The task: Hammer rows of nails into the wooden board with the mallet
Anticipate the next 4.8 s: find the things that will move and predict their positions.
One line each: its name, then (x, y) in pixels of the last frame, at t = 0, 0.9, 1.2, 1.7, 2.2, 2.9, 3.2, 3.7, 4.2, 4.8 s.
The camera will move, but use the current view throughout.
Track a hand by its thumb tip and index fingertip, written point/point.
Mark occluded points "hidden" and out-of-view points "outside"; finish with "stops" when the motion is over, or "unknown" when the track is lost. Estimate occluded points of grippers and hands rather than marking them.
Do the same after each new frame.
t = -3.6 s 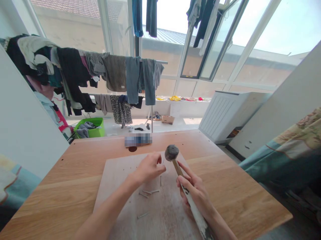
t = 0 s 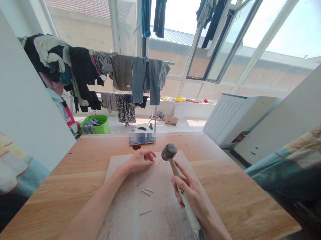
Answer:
rubber mallet: (180, 187) (176, 187) (176, 187) (175, 187) (175, 189) (160, 191) (168, 187) (168, 187) (161, 191) (158, 193)
steel nail: (153, 159) (145, 164) (145, 163) (145, 162) (147, 160) (143, 164) (151, 164) stops
steel nail: (149, 190) (149, 190) (149, 190) (149, 190) (149, 190) (149, 190) (149, 190) (145, 168) (140, 162) (140, 164)
left hand: (152, 163)/(155, 159) (140, 182)/(140, 178) (140, 168)/(141, 169) (142, 165)/(144, 168) (145, 165)/(148, 160) (143, 166)/(147, 161) (145, 181)/(145, 176) (142, 174)/(146, 172) (139, 163)/(141, 163) (138, 167)/(141, 162)
right hand: (173, 176)/(172, 161) (170, 176)/(169, 162) (170, 176)/(170, 162) (170, 178)/(169, 163) (169, 178)/(169, 162) (154, 179)/(154, 165) (163, 173)/(165, 159) (163, 173)/(165, 158) (157, 178)/(157, 162) (153, 182)/(151, 165)

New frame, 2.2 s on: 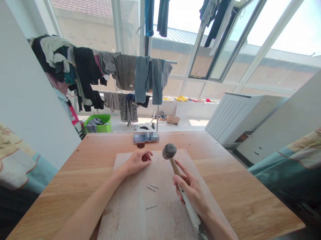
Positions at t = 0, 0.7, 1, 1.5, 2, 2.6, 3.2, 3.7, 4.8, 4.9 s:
rubber mallet: (180, 185) (166, 186) (173, 183) (174, 183) (167, 186) (164, 188) (168, 187) (172, 185) (163, 182) (162, 181)
steel nail: (154, 187) (154, 187) (154, 187) (150, 165) (145, 159) (145, 160) stops
steel nail: (151, 189) (151, 189) (151, 189) (151, 189) (151, 189) (151, 189) (151, 189) (142, 170) (141, 159) (141, 159)
left hand: (150, 162)/(153, 158) (148, 163)/(152, 158) (150, 177)/(150, 172) (148, 171)/(151, 168) (144, 160)/(146, 160) (143, 163)/(147, 160) (144, 176)/(145, 172) (135, 177)/(138, 177) (139, 163)/(143, 159) (139, 163)/(142, 158)
right hand: (174, 174)/(174, 160) (160, 175)/(159, 162) (169, 169)/(170, 157) (169, 169)/(170, 155) (163, 173)/(162, 159) (159, 177)/(156, 162) (163, 174)/(159, 164) (168, 174)/(163, 164) (156, 168)/(151, 158) (153, 167)/(149, 155)

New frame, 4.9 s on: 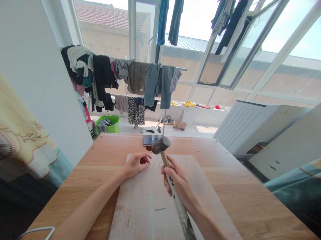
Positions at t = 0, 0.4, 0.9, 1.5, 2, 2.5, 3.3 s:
rubber mallet: (172, 183) (168, 186) (165, 188) (171, 188) (169, 188) (168, 188) (159, 191)
steel nail: (160, 209) (160, 209) (160, 209) (147, 179) (140, 163) (143, 163) (142, 164)
left hand: (149, 164)/(151, 160) (149, 163)/(152, 158) (147, 164)/(149, 160) (164, 212)/(165, 212) (138, 163)/(143, 162) (141, 165)/(147, 162) (144, 165)/(145, 162)
right hand: (164, 168)/(160, 157) (162, 173)/(159, 160) (158, 181)/(154, 166) (165, 171)/(164, 160) (164, 173)/(163, 160) (162, 174)/(160, 162) (153, 177)/(151, 163)

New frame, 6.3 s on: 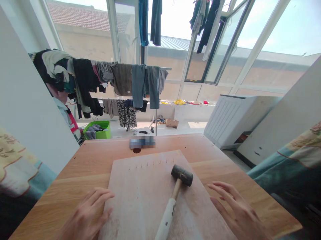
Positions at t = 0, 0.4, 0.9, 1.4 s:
left hand: (109, 207)/(115, 198) (131, 167)/(133, 165) (138, 165)/(141, 165) (146, 163)/(149, 163)
right hand: (214, 196)/(208, 186) (168, 159)/(167, 157) (159, 161)/(158, 157) (153, 163)/(152, 159)

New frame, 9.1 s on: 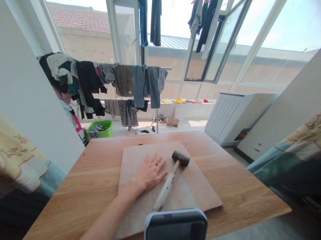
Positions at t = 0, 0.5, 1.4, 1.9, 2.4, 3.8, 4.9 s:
wooden board: (160, 181) (160, 181) (160, 181) (160, 181) (160, 181) (190, 177) (121, 192)
smartphone: hidden hidden (157, 159) (150, 136) (152, 139) (149, 139) (149, 139)
left hand: (167, 172)/(166, 161) (152, 182)/(156, 171) (163, 160)/(160, 154) (153, 143)/(151, 131) (152, 144)/(152, 139) (177, 199)/(180, 178) (94, 199)/(91, 183)

